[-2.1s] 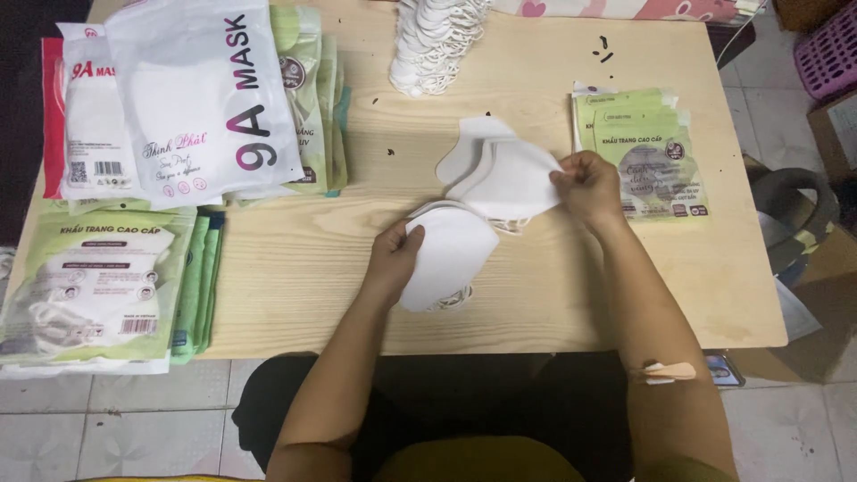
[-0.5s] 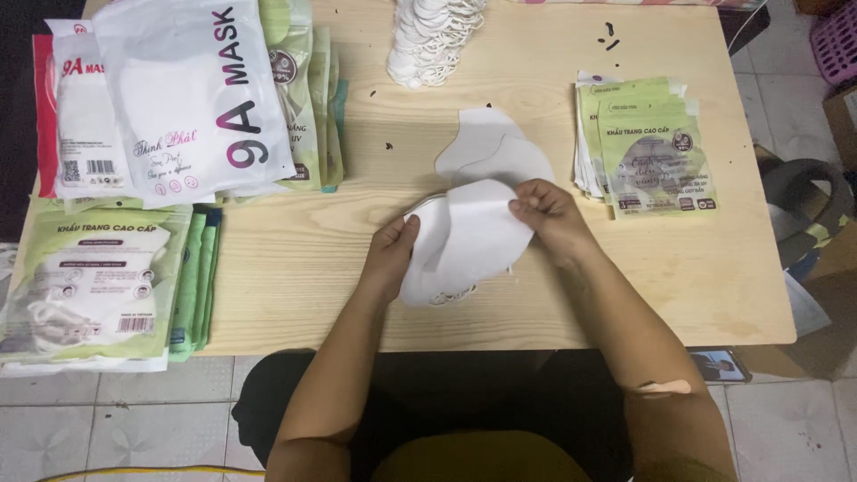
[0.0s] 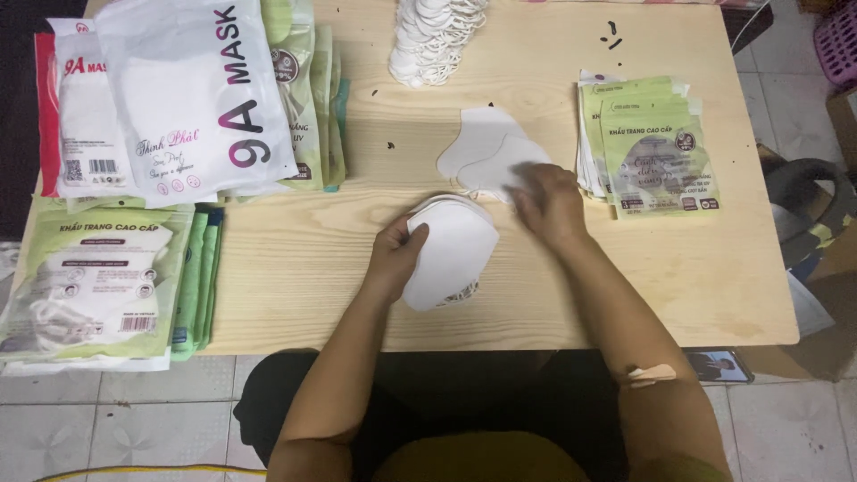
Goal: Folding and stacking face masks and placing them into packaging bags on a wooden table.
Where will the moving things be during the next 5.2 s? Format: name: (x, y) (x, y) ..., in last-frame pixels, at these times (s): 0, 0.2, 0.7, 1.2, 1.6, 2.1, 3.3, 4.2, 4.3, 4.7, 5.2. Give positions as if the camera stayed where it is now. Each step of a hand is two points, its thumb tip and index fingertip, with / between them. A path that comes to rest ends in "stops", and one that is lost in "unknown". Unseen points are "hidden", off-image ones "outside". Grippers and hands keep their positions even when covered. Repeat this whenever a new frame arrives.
white folded mask: (501, 166) (506, 168) (475, 189) (434, 254) hidden hidden hidden hidden hidden hidden hidden
left hand: (420, 229)/(425, 220) (422, 230)/(420, 198) (414, 215)/(426, 218) (413, 218)/(421, 229) (421, 225)/(425, 228) (407, 208)/(413, 200) (410, 217)/(423, 221) (412, 215)/(419, 226) (411, 218)/(417, 226) (415, 215)/(426, 221) (411, 218)/(408, 204)
right hand: (509, 193)/(519, 167) (517, 204)/(519, 182) (497, 200)/(494, 191) (465, 260)/(455, 252) (472, 180)/(479, 153) (485, 172)/(495, 150) (442, 70)/(443, 21) (483, 181)/(478, 157) (493, 190)/(499, 189) (497, 125)/(532, 67) (528, 120)/(531, 118)

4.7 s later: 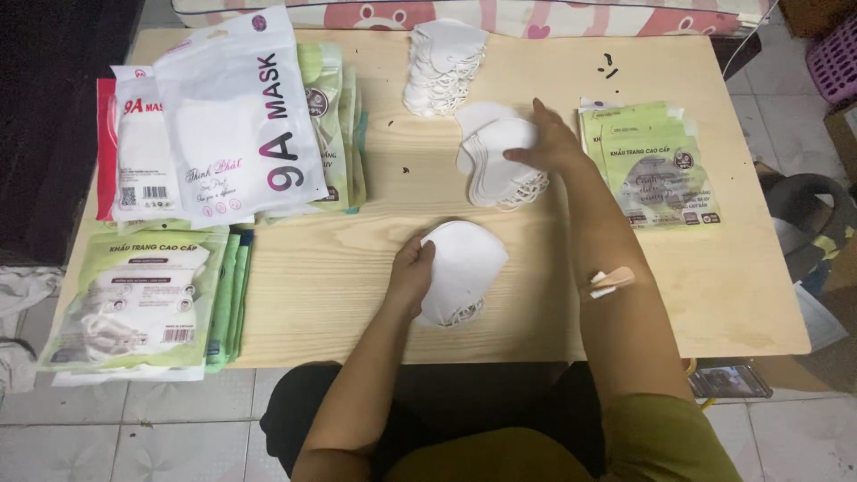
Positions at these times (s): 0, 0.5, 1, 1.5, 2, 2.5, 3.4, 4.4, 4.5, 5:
stack of white folded masks: (461, 272) (450, 269) (439, 265) (448, 271) (453, 278) (436, 278) (413, 272) (449, 281) (456, 282) (458, 282)
left hand: (432, 238)/(441, 243) (427, 241)/(424, 228) (420, 235)/(424, 227) (429, 235)/(432, 234) (440, 243)/(439, 234) (423, 252)/(424, 247) (400, 251)/(391, 246) (431, 258)/(425, 240) (432, 266)/(420, 231) (441, 275)/(448, 255)
right hand: (505, 153)/(536, 100) (534, 148)/(537, 146) (495, 223)/(499, 216) (482, 238)/(485, 233) (487, 249)/(486, 243) (731, 401)/(763, 399) (744, 386)/(757, 388) (723, 262)/(728, 249) (630, 230)/(635, 211) (507, 161)/(552, 112)

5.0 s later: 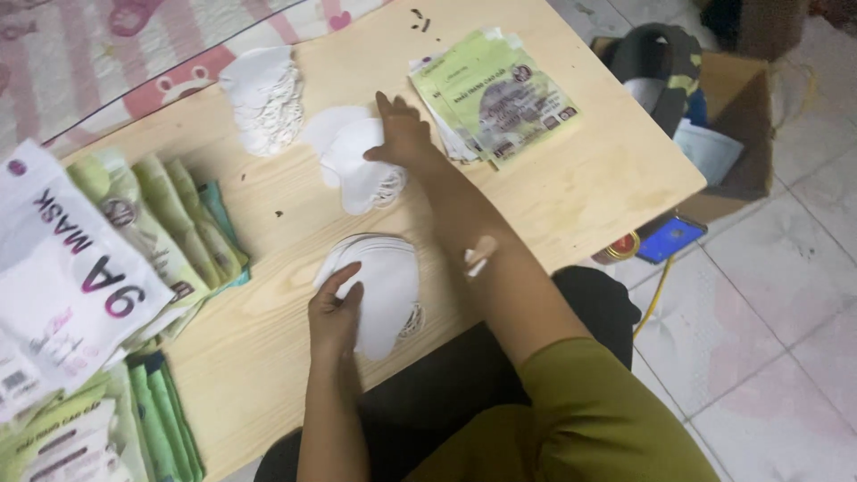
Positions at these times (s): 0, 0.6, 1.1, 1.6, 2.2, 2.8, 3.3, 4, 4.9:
stack of white folded masks: (375, 289) (379, 295) (369, 290) (371, 289) (356, 299) (343, 302) (361, 296) (359, 307) (359, 298)
small bunch of white masks: (359, 161) (359, 161) (359, 161) (348, 165) (329, 185) (295, 193) stops
white folded mask: (359, 163) (351, 206) (368, 287) hidden hidden hidden hidden hidden hidden
white folded mask: hidden hidden hidden hidden (352, 177) (357, 175) (397, 190) (372, 192) (372, 192)
white folded mask: hidden hidden hidden hidden hidden hidden hidden (397, 249) (368, 274)
left hand: (356, 291)/(352, 271) (336, 274)/(352, 276) (339, 274)/(345, 277) (340, 272)/(343, 265) (316, 281)/(323, 270) (295, 282)/(313, 283) (325, 279)/(342, 277) (311, 281)/(330, 274) (313, 277)/(334, 267)
right hand: (365, 156)/(380, 91) (379, 168)/(388, 163) (374, 229)/(379, 225) (370, 171)/(381, 123) (367, 163)/(372, 129) (374, 167)/(377, 130) (421, 171)/(426, 161) (413, 224)/(396, 208) (387, 234)/(380, 221)

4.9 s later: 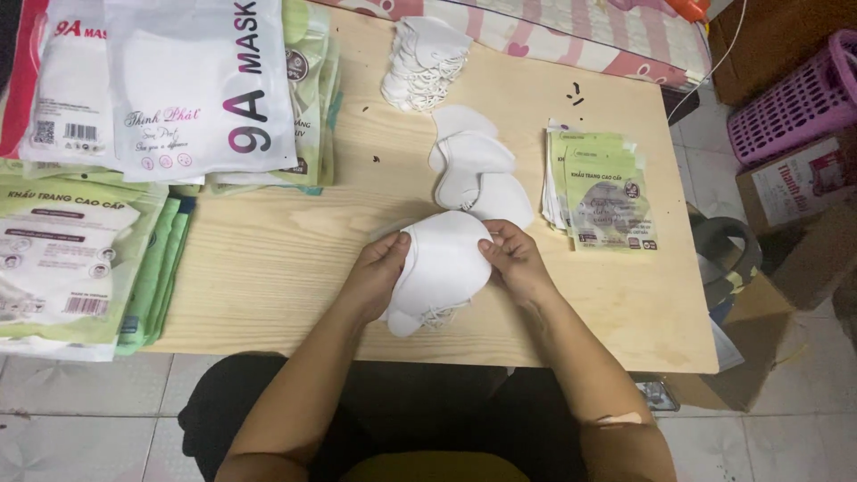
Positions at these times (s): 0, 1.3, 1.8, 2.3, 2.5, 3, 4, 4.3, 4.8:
white folded mask: (502, 199) (502, 199) (490, 210) (515, 236) (468, 264) (439, 271) hidden hidden hidden
white folded mask: (445, 262) (444, 280) hidden hidden hidden hidden hidden hidden hidden
white folded mask: hidden hidden hidden hidden hidden hidden (478, 168) (473, 169) (481, 238)
left hand: (405, 233)/(424, 237) (421, 252)/(437, 252) (419, 245)/(431, 251) (410, 254)/(420, 261) (415, 242)/(426, 244) (408, 238)/(421, 239) (421, 247)/(432, 251) (422, 249)/(432, 256) (419, 244)/(428, 247)
right hand: (482, 241)/(479, 226) (474, 242)/(470, 234) (498, 220)/(531, 181) (551, 214)/(562, 192) (493, 229)/(502, 215) (466, 246)/(476, 241) (490, 210)/(489, 203) (486, 191)/(486, 172) (519, 236)/(515, 228)

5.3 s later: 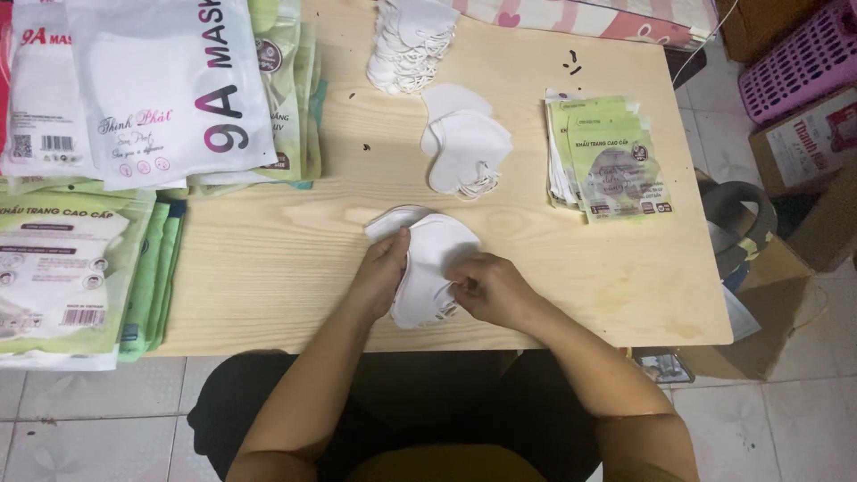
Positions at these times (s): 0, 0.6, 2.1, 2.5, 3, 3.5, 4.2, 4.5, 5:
stack of white folded masks: (431, 268) (435, 267) (428, 268) (437, 267) (438, 270) (429, 264) (451, 266) (445, 266) (443, 264)
white folded mask: hidden hidden (466, 152) (467, 151) (478, 160) (437, 264) hidden hidden hidden
left hand: (404, 231)/(421, 239) (417, 241)/(426, 241) (417, 240)/(427, 241) (418, 241)/(414, 220) (418, 248)/(431, 236) (416, 238)/(422, 234) (435, 241)/(442, 250) (428, 244)/(427, 232) (416, 240)/(419, 234)
right hand: (454, 289)/(454, 283) (472, 166)/(479, 149) (450, 271)/(442, 256) (468, 172)/(472, 155) (503, 177)/(506, 169) (448, 249)/(446, 257) (473, 172)/(461, 161) (474, 163)/(513, 127) (485, 140)/(524, 111)

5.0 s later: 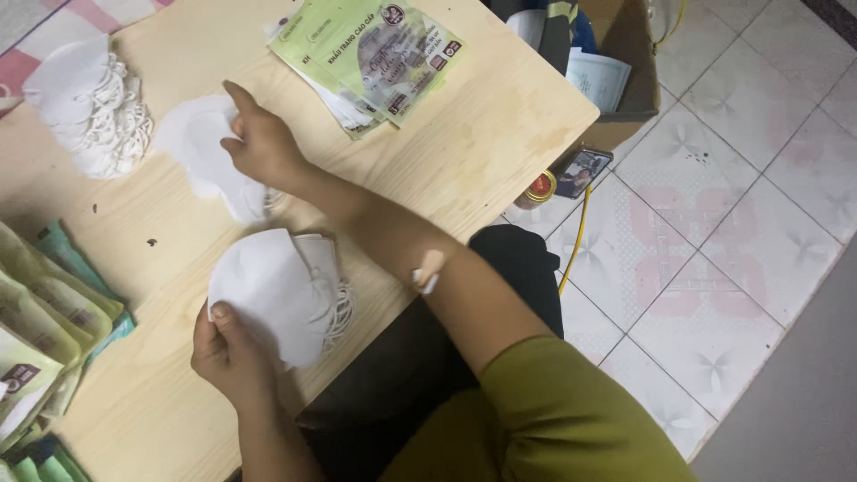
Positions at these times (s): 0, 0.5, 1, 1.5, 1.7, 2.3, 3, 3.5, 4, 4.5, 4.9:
stack of white folded masks: (274, 297) (276, 308) (281, 307) (269, 298) (288, 297) (289, 296) (295, 297) (290, 302) (290, 298) (289, 298) (288, 306)
white folded mask: (230, 163) (244, 226) (256, 276) (261, 295) hidden hidden hidden hidden hidden hidden hidden
white folded mask: hidden (218, 156) (218, 156) (218, 156) (229, 161) (217, 150) (288, 283) (283, 254) (292, 278) (287, 283) (283, 232)
left hand: (217, 310)/(228, 295) (202, 310)/(214, 301) (194, 304)/(205, 288) (197, 306)/(209, 284) (230, 298)/(238, 313) (236, 295)/(250, 278) (230, 302)/(247, 288) (223, 302)/(243, 301) (226, 294)/(248, 296) (230, 288)/(257, 276) (233, 288)/(254, 275)
right hand: (226, 141)/(227, 81) (268, 212)/(265, 186) (272, 240)/(269, 218) (259, 196)/(256, 182) (231, 142)/(230, 112) (239, 122)/(237, 107) (298, 243)/(296, 222) (297, 193)/(291, 183) (298, 222)/(300, 211) (281, 244)/(283, 227) (280, 201)/(287, 190)

